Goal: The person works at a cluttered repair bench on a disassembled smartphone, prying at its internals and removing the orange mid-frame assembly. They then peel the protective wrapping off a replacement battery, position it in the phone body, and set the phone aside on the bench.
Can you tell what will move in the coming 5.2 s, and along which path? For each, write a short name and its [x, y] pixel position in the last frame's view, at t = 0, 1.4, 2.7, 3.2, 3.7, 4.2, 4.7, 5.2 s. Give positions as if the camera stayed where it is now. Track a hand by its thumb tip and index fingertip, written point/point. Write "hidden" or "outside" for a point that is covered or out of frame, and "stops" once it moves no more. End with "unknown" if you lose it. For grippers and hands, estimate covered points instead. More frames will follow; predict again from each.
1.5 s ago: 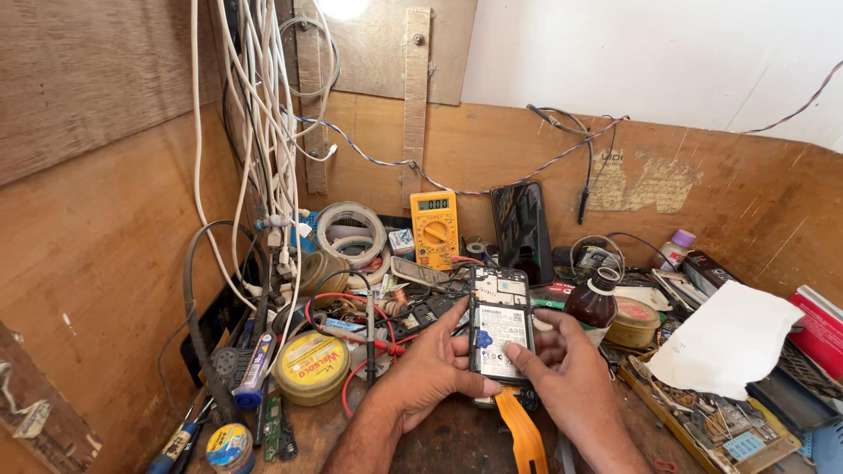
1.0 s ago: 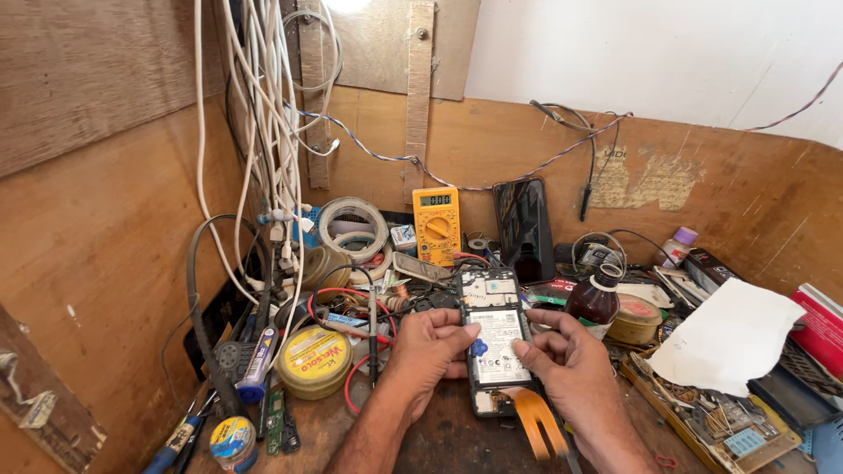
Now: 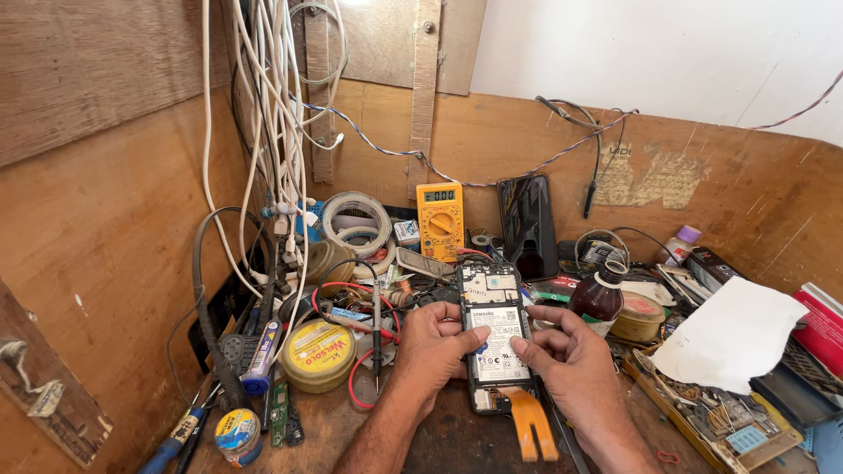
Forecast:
left hand: [482, 332]/[476, 320] [455, 304]/[470, 299] [470, 303]/[489, 292] [475, 313]/[487, 310] [469, 306]/[489, 298] [468, 306]/[488, 298] [468, 306]/[487, 300] [472, 315]/[486, 306]
right hand: [514, 342]/[525, 314] [513, 346]/[506, 344] [495, 305]/[485, 298] [498, 306]/[484, 305] [520, 306]/[505, 302] [512, 311]/[496, 303] [506, 311]/[492, 301] [512, 309]/[501, 308]

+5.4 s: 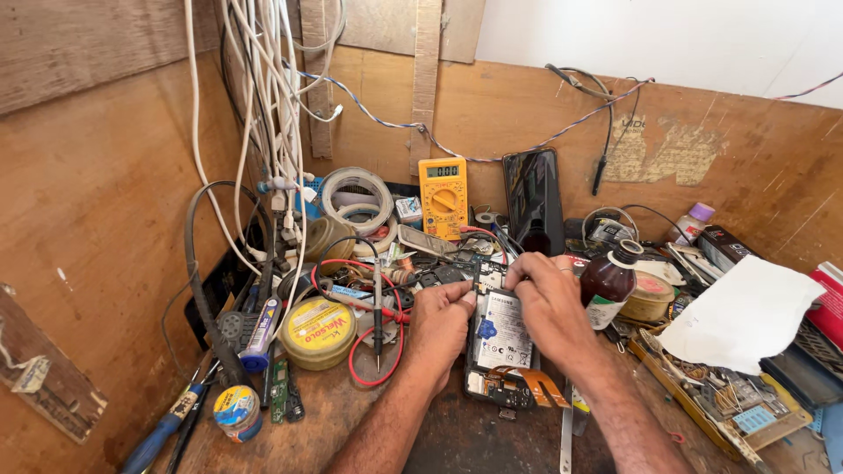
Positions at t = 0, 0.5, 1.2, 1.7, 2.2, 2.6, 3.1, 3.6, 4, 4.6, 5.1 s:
disassembled black smartphone with orange flex cable: [501, 333] [498, 351] [512, 351] stops
white-labelled phone battery with blue sticker: [504, 330] [515, 307] [520, 300] [505, 320] [507, 317] [509, 310] [510, 308] [514, 308] [506, 309] [516, 309] [516, 310]
left hand: [475, 296]/[491, 287] [466, 286]/[462, 282] [502, 298]/[492, 289] [488, 291]/[484, 289] [484, 285]/[467, 241] [499, 297]/[472, 235] [494, 301]/[493, 240] [496, 298]/[509, 257] [466, 269]/[462, 237] [490, 293]/[492, 302] [474, 278]/[491, 285]
right hand: [524, 286]/[514, 285] [525, 293]/[531, 265] [532, 286]/[545, 265] [518, 296]/[524, 273] [524, 291]/[527, 264] [517, 292]/[521, 265] [519, 291]/[523, 264] [525, 290]/[528, 265] [531, 286]/[532, 260] [544, 282]/[547, 256] [545, 280]/[548, 255]

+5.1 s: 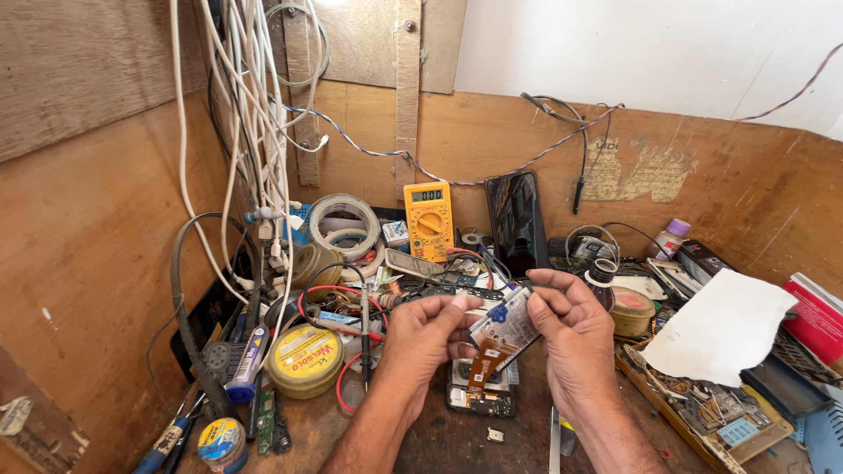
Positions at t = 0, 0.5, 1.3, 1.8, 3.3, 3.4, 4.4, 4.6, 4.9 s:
white-labelled phone battery with blue sticker: [504, 329] [511, 325] [498, 335] [492, 332] [472, 334] [473, 333] [486, 338] stops
small thin metal blade: hidden hidden hidden hidden hidden hidden [630, 361] [583, 365] [566, 382]
left hand: [461, 299]/[479, 305] [470, 304]/[469, 280] [474, 325]/[464, 280] [477, 333]/[463, 301] [458, 341]/[445, 317] [459, 340]/[447, 316] [472, 350]/[450, 302] [468, 344]/[452, 306] [462, 339]/[452, 306]
right hand: [531, 298]/[533, 274] [535, 298]/[539, 276] [520, 305]/[524, 287] [515, 306]/[521, 291] [669, 388]/[674, 386] [671, 393]/[675, 391] [649, 382]/[641, 359] [600, 386]/[587, 368] [581, 386]/[572, 365]

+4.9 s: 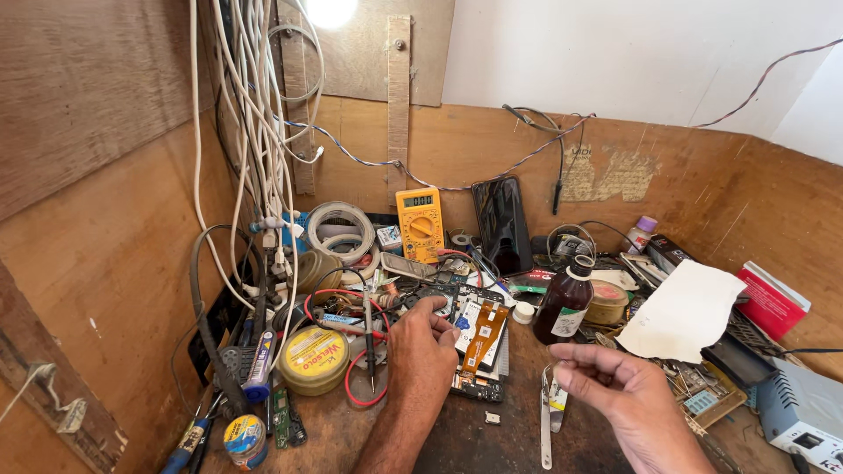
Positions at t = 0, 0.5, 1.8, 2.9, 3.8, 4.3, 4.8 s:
small thin metal blade: [551, 370] [539, 320] hidden hidden hidden hidden hidden
left hand: [454, 334]/[443, 304] [447, 332]/[433, 300] [444, 332]/[425, 297] [443, 331]/[423, 297] [444, 330]/[421, 300] [430, 319]/[410, 288] [444, 327]/[436, 320]
right hand: [564, 372]/[556, 354] [550, 297]/[533, 299] [482, 331]/[478, 330] [479, 340]/[471, 333] [471, 348]/[468, 344] [485, 339]/[476, 332] [496, 335]/[498, 328]

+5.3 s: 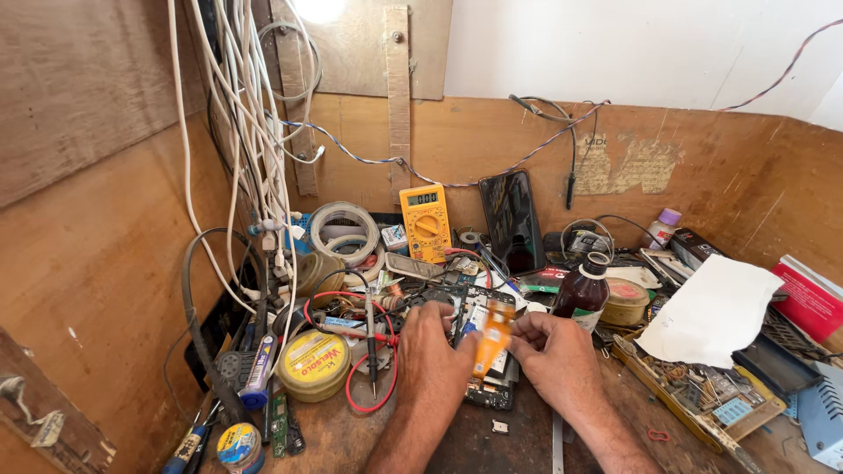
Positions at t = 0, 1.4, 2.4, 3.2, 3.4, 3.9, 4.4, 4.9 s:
left hand: [475, 334]/[446, 314] [485, 328]/[462, 285] [471, 313]/[455, 287] [467, 315]/[447, 286] [464, 317]/[444, 288] [463, 316]/[443, 289] [467, 316]/[448, 289] [468, 317]/[450, 290]
right hand: [515, 344]/[513, 332] [514, 338]/[508, 336] [508, 317]/[506, 312] [501, 323]/[498, 320] [497, 327]/[497, 322] [495, 326]/[496, 327] [502, 325]/[501, 325] [501, 323]/[501, 323]

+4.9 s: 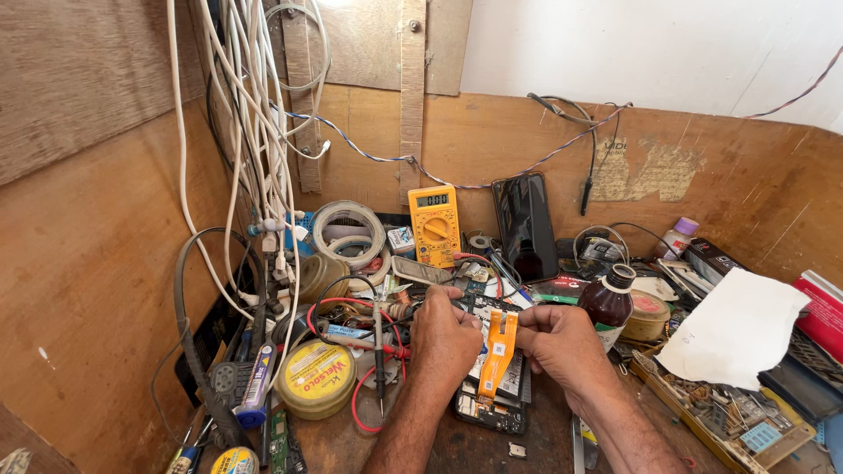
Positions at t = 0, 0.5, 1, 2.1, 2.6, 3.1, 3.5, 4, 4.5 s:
right hand: [507, 331]/[507, 331] [508, 336]/[506, 333] [507, 335]/[506, 331] [506, 336]/[502, 329] [503, 340]/[499, 332] [502, 338]/[498, 333] [500, 342]/[493, 335] [496, 349]/[489, 340] [493, 351]/[488, 346]

